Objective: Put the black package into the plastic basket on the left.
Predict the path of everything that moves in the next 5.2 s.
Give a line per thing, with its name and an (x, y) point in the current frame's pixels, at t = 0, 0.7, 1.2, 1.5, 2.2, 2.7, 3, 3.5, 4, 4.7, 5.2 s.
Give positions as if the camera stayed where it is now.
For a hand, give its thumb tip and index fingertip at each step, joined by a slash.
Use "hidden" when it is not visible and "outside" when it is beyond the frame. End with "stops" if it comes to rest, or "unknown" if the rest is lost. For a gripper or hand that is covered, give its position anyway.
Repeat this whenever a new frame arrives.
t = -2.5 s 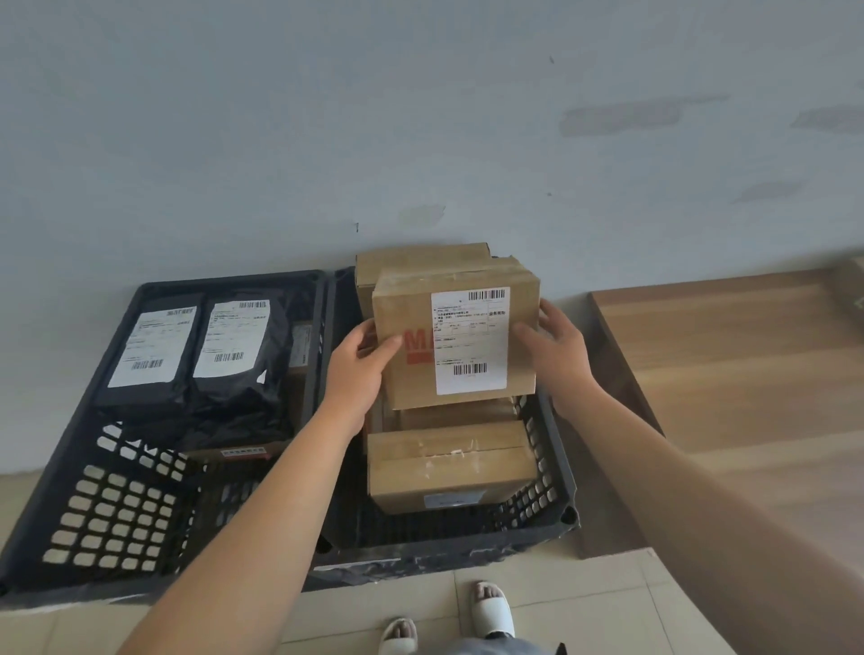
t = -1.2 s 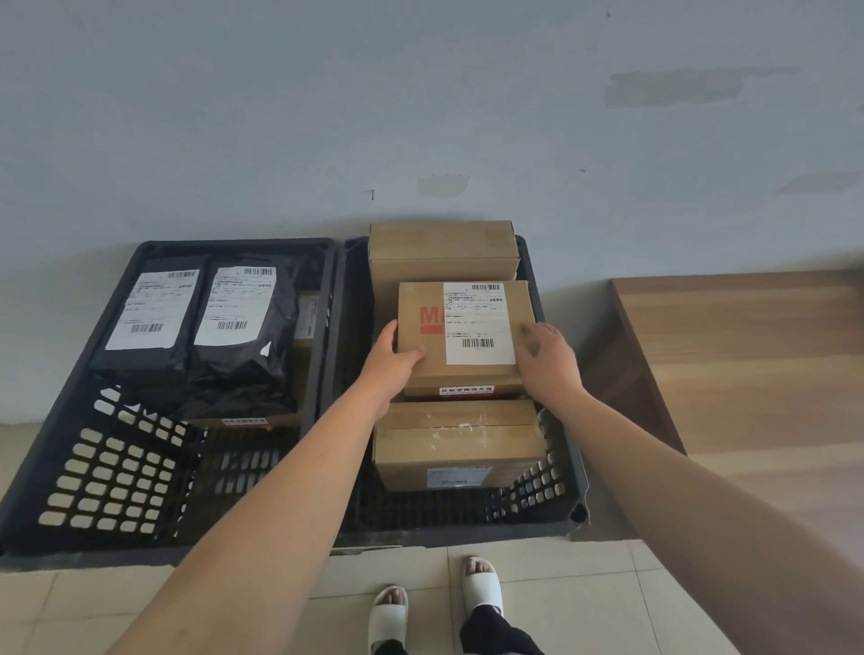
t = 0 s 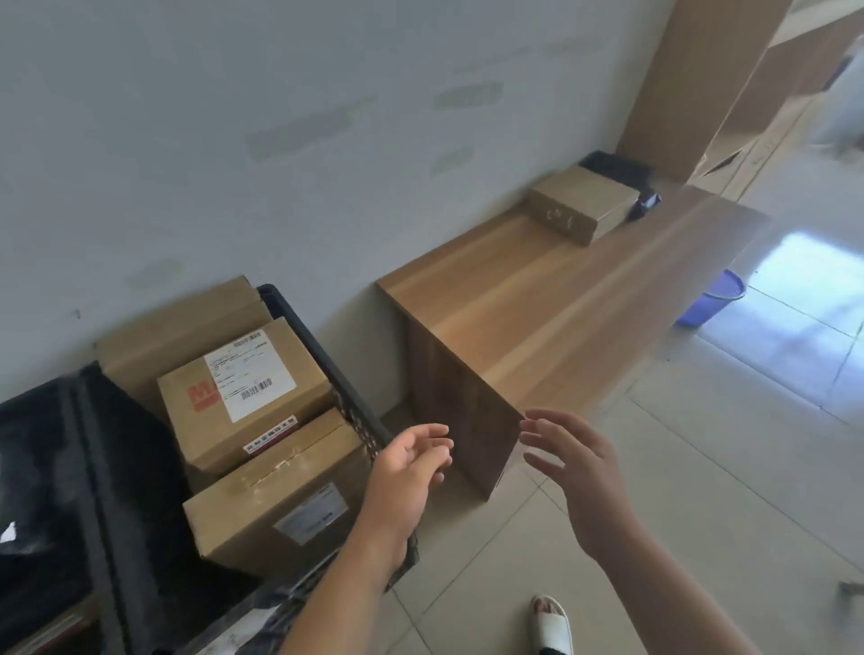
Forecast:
wrinkled black package: (628, 185) (628, 185) (628, 185) (628, 185) (628, 185) (629, 186) (664, 170) (692, 137) (683, 151) (687, 174) (674, 214)
left hand: (440, 446)/(450, 433) (680, 353)/(687, 348) (692, 244)/(699, 239) (680, 220)/(683, 217) (652, 209)/(652, 205) (652, 211)/(650, 207) (650, 191)/(649, 187) (695, 128)/(677, 141) (690, 146)/(665, 150) (694, 169)/(665, 171) (684, 218)/(661, 219)
right hand: (534, 425)/(523, 419) (784, 339)/(771, 334) (782, 236)/(770, 234) (753, 218)/(745, 215) (642, 205)/(641, 189) (646, 204)/(643, 188) (687, 174)/(677, 179) (726, 143)/(698, 158) (737, 150)/(697, 171) (710, 165)/(693, 161) (689, 193)/(663, 198)

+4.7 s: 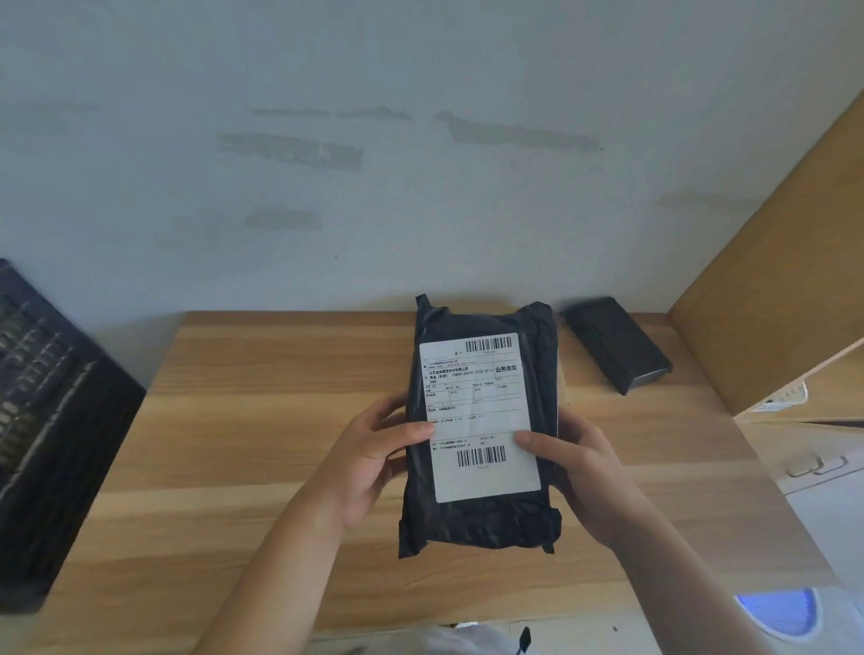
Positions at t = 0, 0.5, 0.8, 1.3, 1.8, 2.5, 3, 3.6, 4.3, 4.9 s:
wrinkled black package: (482, 425) (369, 480) (253, 616) outside outside outside outside outside outside outside
left hand: (433, 430)/(435, 397) (323, 505)/(313, 475) outside/(168, 652) outside outside outside outside outside outside outside
right hand: (516, 437)/(508, 409) (410, 465)/(387, 440) (294, 575)/(265, 550) outside outside outside outside outside outside outside

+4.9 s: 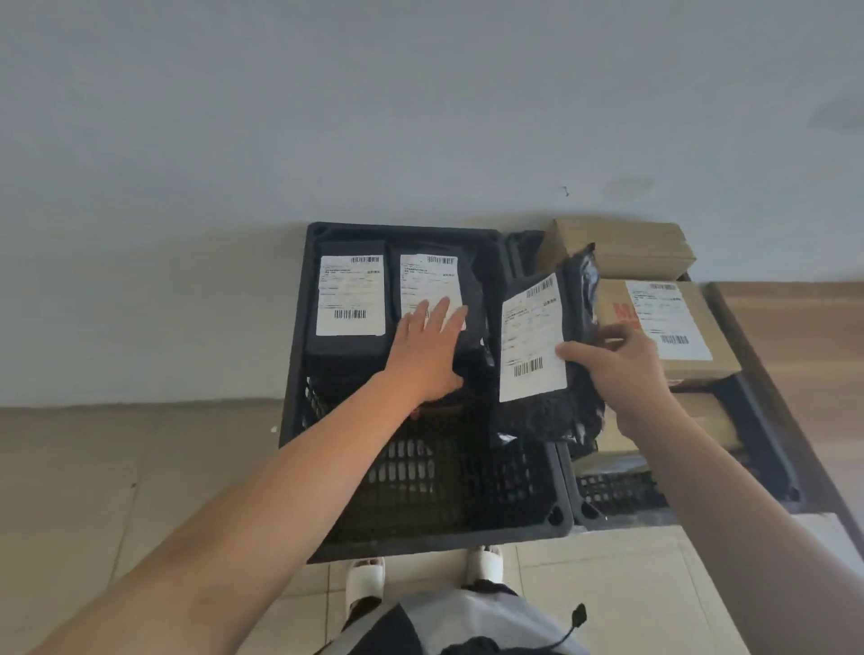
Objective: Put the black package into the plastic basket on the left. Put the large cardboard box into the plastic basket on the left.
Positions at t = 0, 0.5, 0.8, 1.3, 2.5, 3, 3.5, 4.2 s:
wrinkled black package: (547, 351) (499, 289) (489, 285) (482, 274) (485, 290) (485, 290) (485, 290) hidden
left hand: (461, 371)/(462, 301) (434, 357)/(441, 291) (434, 355)/(446, 294) (436, 356)/(449, 294) (418, 442)/(392, 370) outside/(577, 593) outside outside
right hand: (555, 346)/(586, 336) (494, 282)/(526, 264) (490, 292)/(499, 289) (470, 279)/(489, 281) (531, 425)/(522, 419) outside outside outside

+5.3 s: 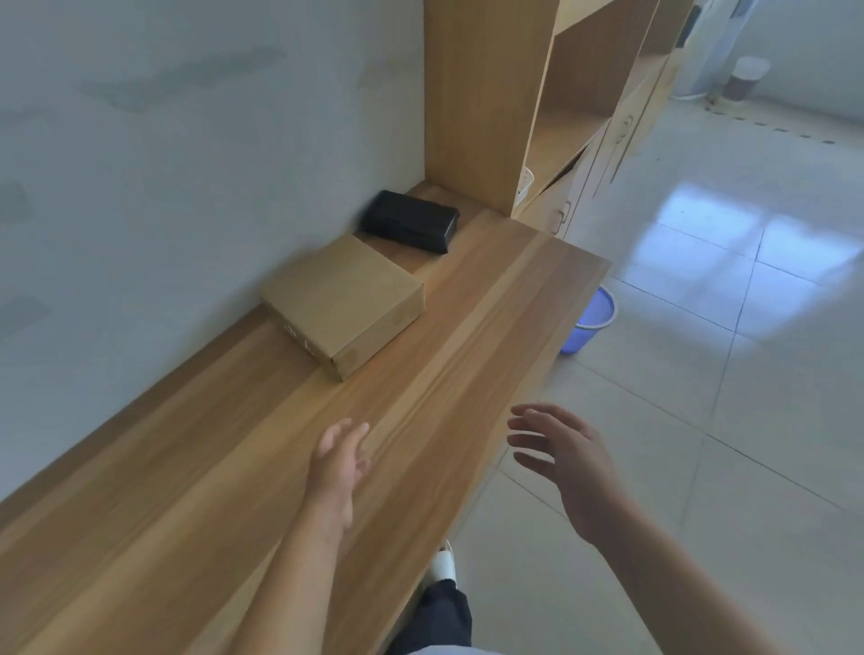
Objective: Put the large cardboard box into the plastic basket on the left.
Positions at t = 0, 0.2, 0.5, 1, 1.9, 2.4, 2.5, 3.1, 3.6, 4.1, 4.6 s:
large flat cardboard box: (344, 304) (344, 304) (344, 304) (351, 299) (431, 325) (435, 329) (436, 324) (452, 264) (449, 330) (429, 564) outside
left hand: (364, 429)/(354, 420) (343, 375)/(327, 382) (339, 345)/(305, 364) (358, 364)/(312, 356) (398, 338)/(378, 342) (401, 341)/(376, 342) (399, 320)/(352, 345) (487, 288)/(398, 304) (530, 379)/(417, 401) outside unknown
right hand: (527, 420)/(512, 418) (476, 339)/(467, 341) (410, 280)/(428, 282) (412, 268)/(409, 267) (477, 247)/(461, 234) (461, 310)/(415, 281) (461, 310)/(419, 280) (546, 210)/(496, 238) (529, 250)/(486, 270) (485, 402)/(451, 440) outside

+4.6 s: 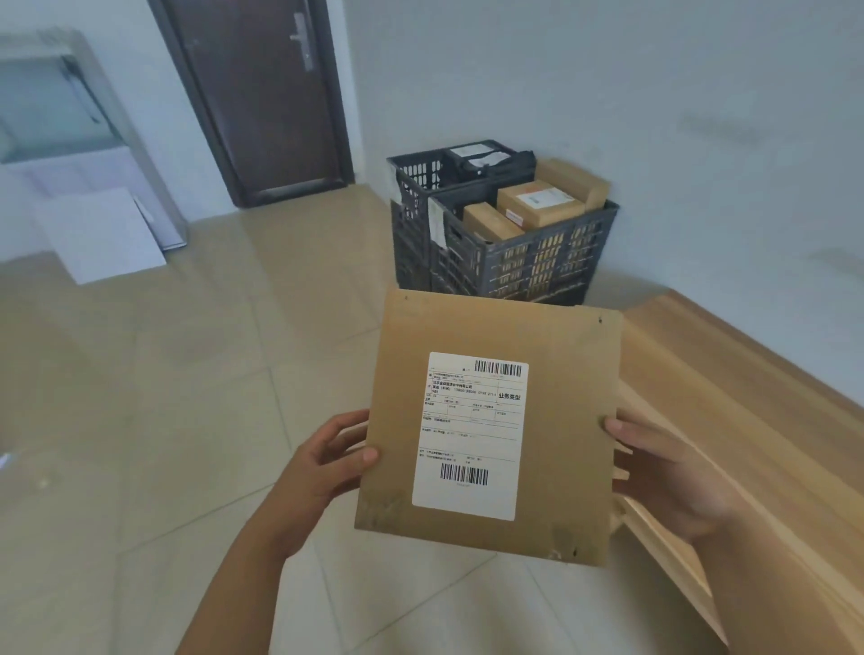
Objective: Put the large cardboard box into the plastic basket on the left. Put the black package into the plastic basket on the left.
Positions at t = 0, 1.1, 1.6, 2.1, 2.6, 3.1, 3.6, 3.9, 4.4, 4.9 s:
large flat cardboard box: (491, 425) (289, 256) (272, 185) (354, 131) (399, 81) (421, 139) (431, 165) (432, 165) (428, 160) (421, 141)
left hand: (385, 454)/(382, 416) (230, 274)/(226, 268) (224, 195)/(234, 189) (321, 140)/(329, 126) (380, 67)/(394, 79) (415, 131)/(419, 143) (426, 160)/(432, 166) (427, 161)/(432, 163) (425, 156)/(431, 155) (430, 146)/(435, 147)
right hand: (604, 429)/(578, 417) (342, 235)/(336, 244) (306, 178)/(313, 185) (386, 140)/(388, 137) (433, 83)/(432, 90) (446, 140)/(449, 158) (446, 176)/(463, 182) (446, 176)/(466, 180) (441, 173)/(462, 176) (435, 156)/(437, 160)

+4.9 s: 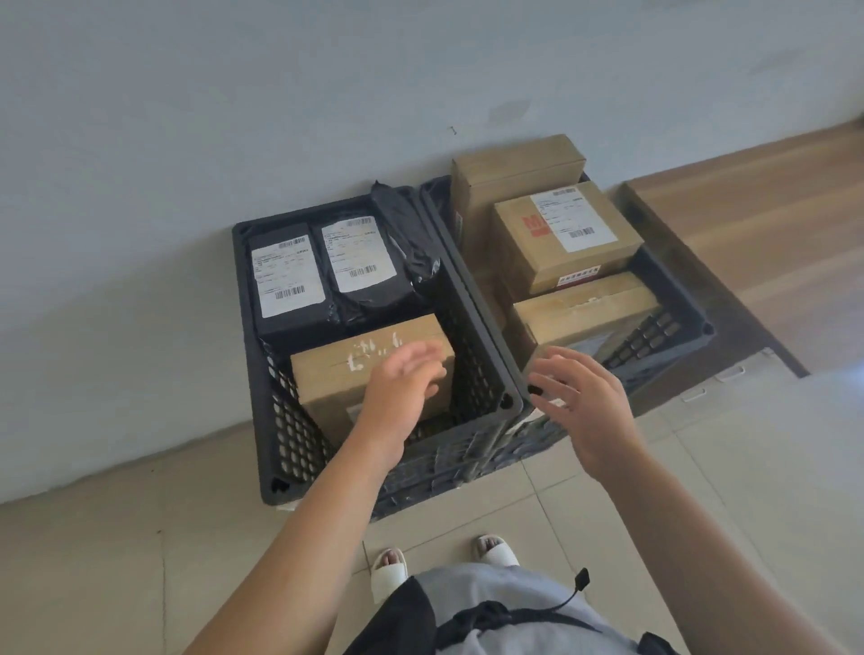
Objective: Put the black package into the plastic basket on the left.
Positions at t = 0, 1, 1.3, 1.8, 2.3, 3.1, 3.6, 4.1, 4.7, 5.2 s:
left hand: (436, 357)/(446, 347) outside outside outside outside outside outside outside outside outside
right hand: (551, 353)/(542, 354) outside outside outside outside outside outside outside outside outside

